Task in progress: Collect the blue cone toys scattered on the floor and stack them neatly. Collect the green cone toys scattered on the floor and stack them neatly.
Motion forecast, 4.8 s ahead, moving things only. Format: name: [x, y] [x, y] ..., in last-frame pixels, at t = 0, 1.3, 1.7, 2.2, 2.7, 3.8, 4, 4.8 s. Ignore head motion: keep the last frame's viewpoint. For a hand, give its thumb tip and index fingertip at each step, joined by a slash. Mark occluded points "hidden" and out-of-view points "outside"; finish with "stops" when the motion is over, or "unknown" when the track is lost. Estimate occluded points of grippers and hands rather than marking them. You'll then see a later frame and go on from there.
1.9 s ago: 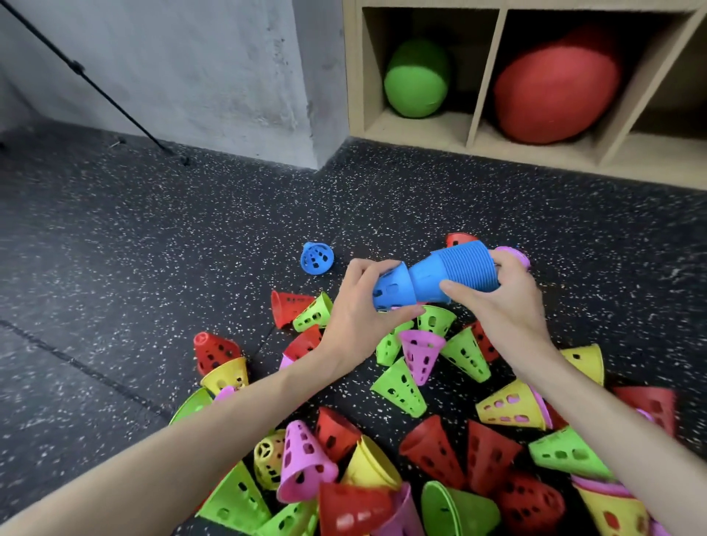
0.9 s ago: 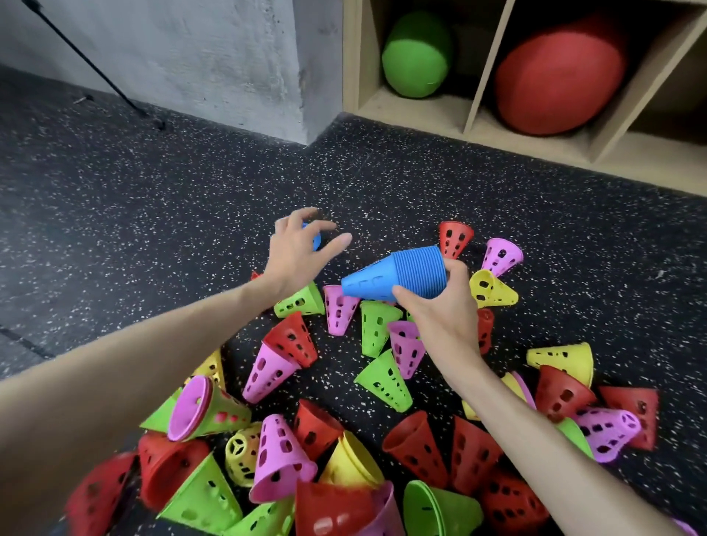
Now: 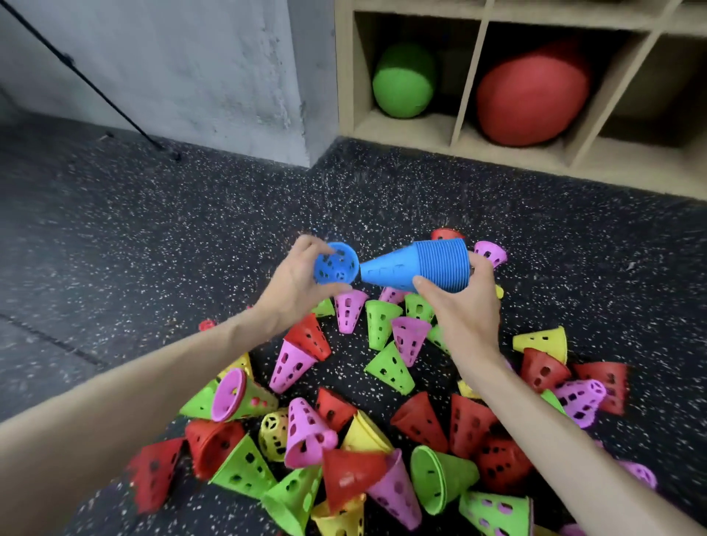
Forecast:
stack of blue cones: [422, 266] outside outside outside outside outside outside outside

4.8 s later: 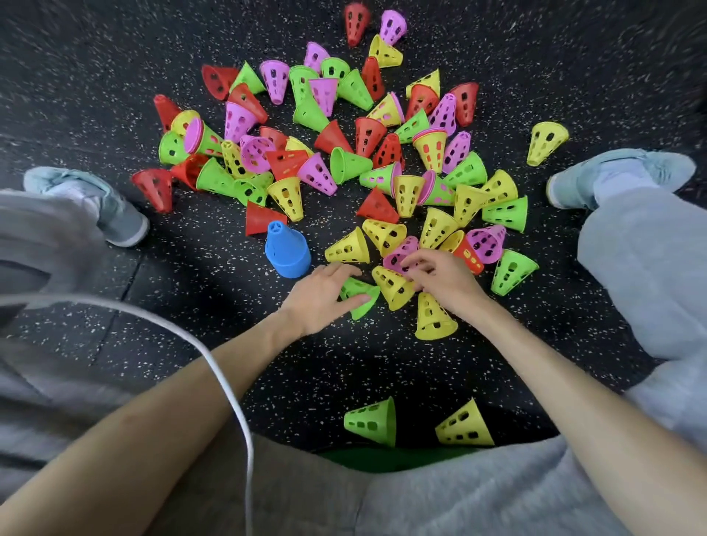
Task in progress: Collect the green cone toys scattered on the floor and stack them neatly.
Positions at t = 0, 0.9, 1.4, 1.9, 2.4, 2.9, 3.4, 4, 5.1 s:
green cone: [360, 296] [356, 289] [352, 297] [355, 281] [358, 292] [362, 317] [360, 309] [350, 279] hidden
green cone: [372, 421] [372, 421] [372, 421] [372, 421] [372, 421] [372, 421] [370, 385] [399, 281] hidden
yellow cone: [393, 287] [397, 284] [395, 284] [403, 281] [403, 284] [414, 285] stops
left hand: [368, 296]/[357, 272] [359, 302]/[348, 269] [345, 312]/[344, 274] [354, 295]/[346, 258] [355, 310]/[353, 268] [356, 331]/[362, 287] [356, 325]/[357, 280] [349, 294]/[342, 253] [396, 266]/[387, 232]
right hand: [410, 270]/[400, 265] [414, 285]/[407, 267] [413, 286]/[406, 271] [426, 269]/[415, 261] [419, 287]/[409, 272] [386, 363]/[372, 357] [381, 371]/[370, 361] [412, 267]/[409, 250] [420, 248]/[411, 230]

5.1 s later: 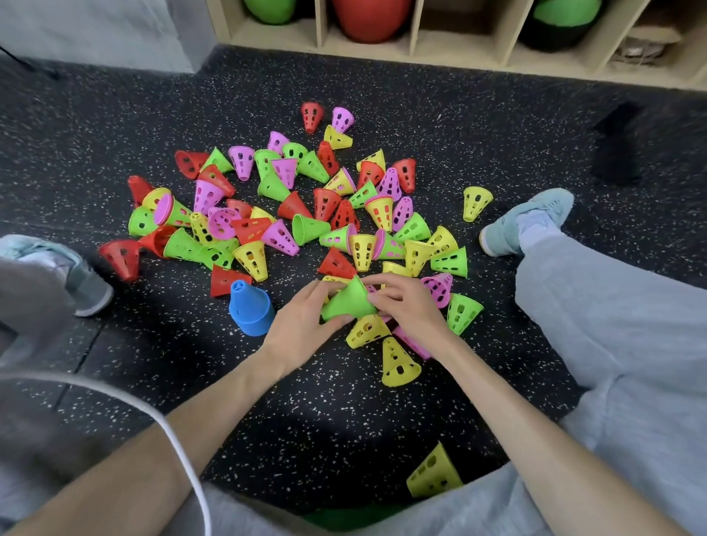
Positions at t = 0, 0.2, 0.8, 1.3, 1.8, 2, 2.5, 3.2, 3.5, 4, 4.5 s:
stack of green cones: [349, 301] [360, 282] [389, 293] [401, 289] [390, 273] [390, 271] [394, 276] [395, 279] [390, 278] [391, 272] [401, 262]
green cone: [463, 313] [463, 313] [463, 313] [441, 257] hidden hidden hidden hidden hidden hidden hidden
green cone: [451, 262] [451, 262] [451, 262] [451, 262] [451, 262] [451, 262] [451, 262] [448, 261] [429, 249] hidden hidden
left hand: [351, 314]/[341, 284] [367, 295]/[355, 264] [402, 303]/[391, 269] [416, 299]/[403, 264] [403, 282]/[385, 245] [404, 283]/[389, 243] [406, 286]/[391, 251] [407, 289]/[391, 254] [401, 287]/[385, 253] [401, 283]/[381, 248] [404, 269]/[399, 238]
right hand: [370, 295]/[360, 280] [382, 278]/[373, 262] [468, 295]/[452, 281] [448, 253]/[444, 233] [404, 262]/[390, 251] [404, 261]/[393, 249] [416, 257]/[406, 253] [462, 263]/[454, 255] [450, 239]/[440, 225] [410, 263]/[398, 253] [406, 262]/[405, 240]

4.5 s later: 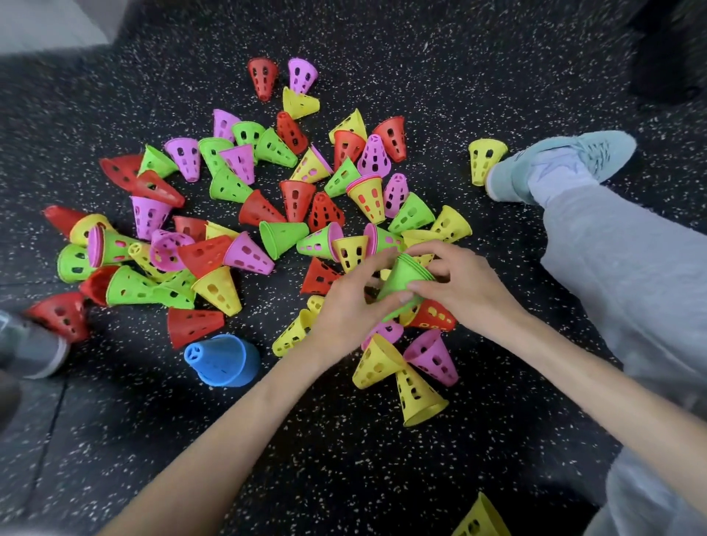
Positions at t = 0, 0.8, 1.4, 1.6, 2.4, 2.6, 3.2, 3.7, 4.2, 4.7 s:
stack of green cones: [402, 283] [403, 278] [405, 274] [408, 267] [392, 274] [384, 275] [400, 267] [399, 268] [398, 269] [407, 259]
green cone: [318, 243] [328, 240] [329, 244] [317, 243] [384, 287] hidden hidden hidden hidden hidden
green cone: [282, 238] [282, 238] [282, 238] [282, 238] [282, 238] [282, 238] [282, 238] [288, 238] [287, 240] [305, 216]
pink cone: [335, 241] [339, 245] [347, 248] [312, 253] stops
left hand: [408, 293]/[395, 247] [344, 261]/[333, 221] [346, 260]/[320, 219] [340, 254]/[304, 217] [418, 287]/[374, 241] [414, 287]/[371, 242] [329, 253]/[316, 234] [277, 246]/[267, 224] [274, 247]/[276, 243] [282, 205]/[288, 196]
right hand: [409, 285]/[404, 252] [415, 269]/[408, 238] [419, 266]/[411, 236] [422, 259]/[417, 226] [408, 258]/[400, 219] [398, 267]/[386, 235] [409, 262]/[405, 222] [407, 266]/[403, 228] [405, 267]/[401, 228] [416, 255]/[415, 217]

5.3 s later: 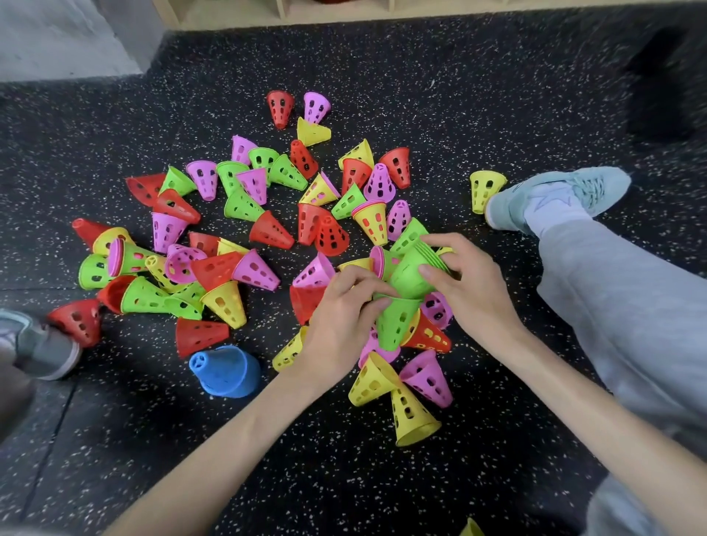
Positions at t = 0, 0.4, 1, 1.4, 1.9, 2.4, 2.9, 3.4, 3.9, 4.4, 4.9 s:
stack of green cones: [418, 271] [404, 288] [392, 303] [390, 306] [382, 314] [379, 312] [386, 304] [388, 304] [425, 286] stops
green cone: [410, 234] [410, 234] [410, 234] [410, 234] [410, 234] [414, 235] [407, 269] hidden hidden hidden hidden
green cone: [390, 263] [390, 263] [390, 263] [390, 263] [390, 263] [390, 263] [390, 263] [390, 263] [392, 263] [385, 259] [374, 242]
left hand: [383, 299]/[391, 294] [383, 295]/[394, 286] [394, 297]/[387, 264] [410, 325]/[390, 270] [399, 330]/[376, 283] [396, 331]/[375, 279] [403, 321]/[376, 268] [410, 323]/[381, 266] [393, 274]/[389, 245] [379, 271]/[370, 259] [377, 252]/[364, 225]
right hand: [420, 267]/[419, 238] [408, 281]/[398, 256] [396, 302]/[387, 269] [402, 297]/[392, 282] [437, 254]/[420, 239] [431, 245]/[418, 234] [423, 263]/[410, 243] [392, 311]/[382, 275] [433, 282]/[431, 248] stops

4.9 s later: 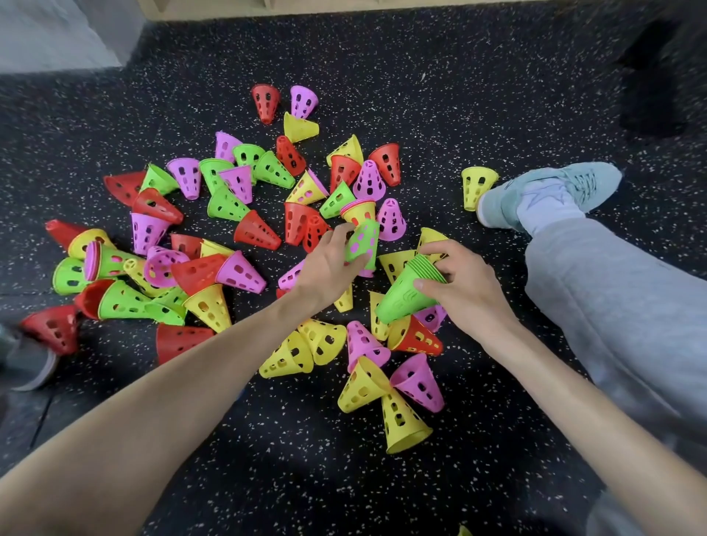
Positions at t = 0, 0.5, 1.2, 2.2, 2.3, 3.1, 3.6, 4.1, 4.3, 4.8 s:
stack of green cones: [410, 288] [412, 285] [408, 287] [417, 265] [420, 260] [371, 278] [374, 288] [368, 297] stops
green cone: [362, 243] [373, 241] [354, 268] [348, 251] [349, 267] [344, 286] hidden hidden hidden hidden
green cone: [168, 306] [168, 306] [168, 306] [168, 306] [168, 306] [168, 306] [168, 306] [161, 311] [162, 312] [137, 277]
pink cone: [366, 265] [366, 277] [350, 292] [349, 258] stops
left hand: [365, 253]/[352, 225] [369, 250]/[357, 224] [359, 278]/[348, 244] [354, 255]/[320, 242] [355, 273]/[319, 263] [367, 293]/[333, 278] [235, 260]/[232, 253] [175, 317]/[168, 302] [176, 317]/[163, 309] [135, 276]/[115, 292]
right hand: [418, 282]/[417, 252] [419, 280]/[420, 249] [416, 281]/[416, 250] [426, 259]/[435, 229] [429, 255]/[440, 224] [384, 286]/[384, 241] [380, 295]/[378, 250] [376, 304]/[371, 260] stops

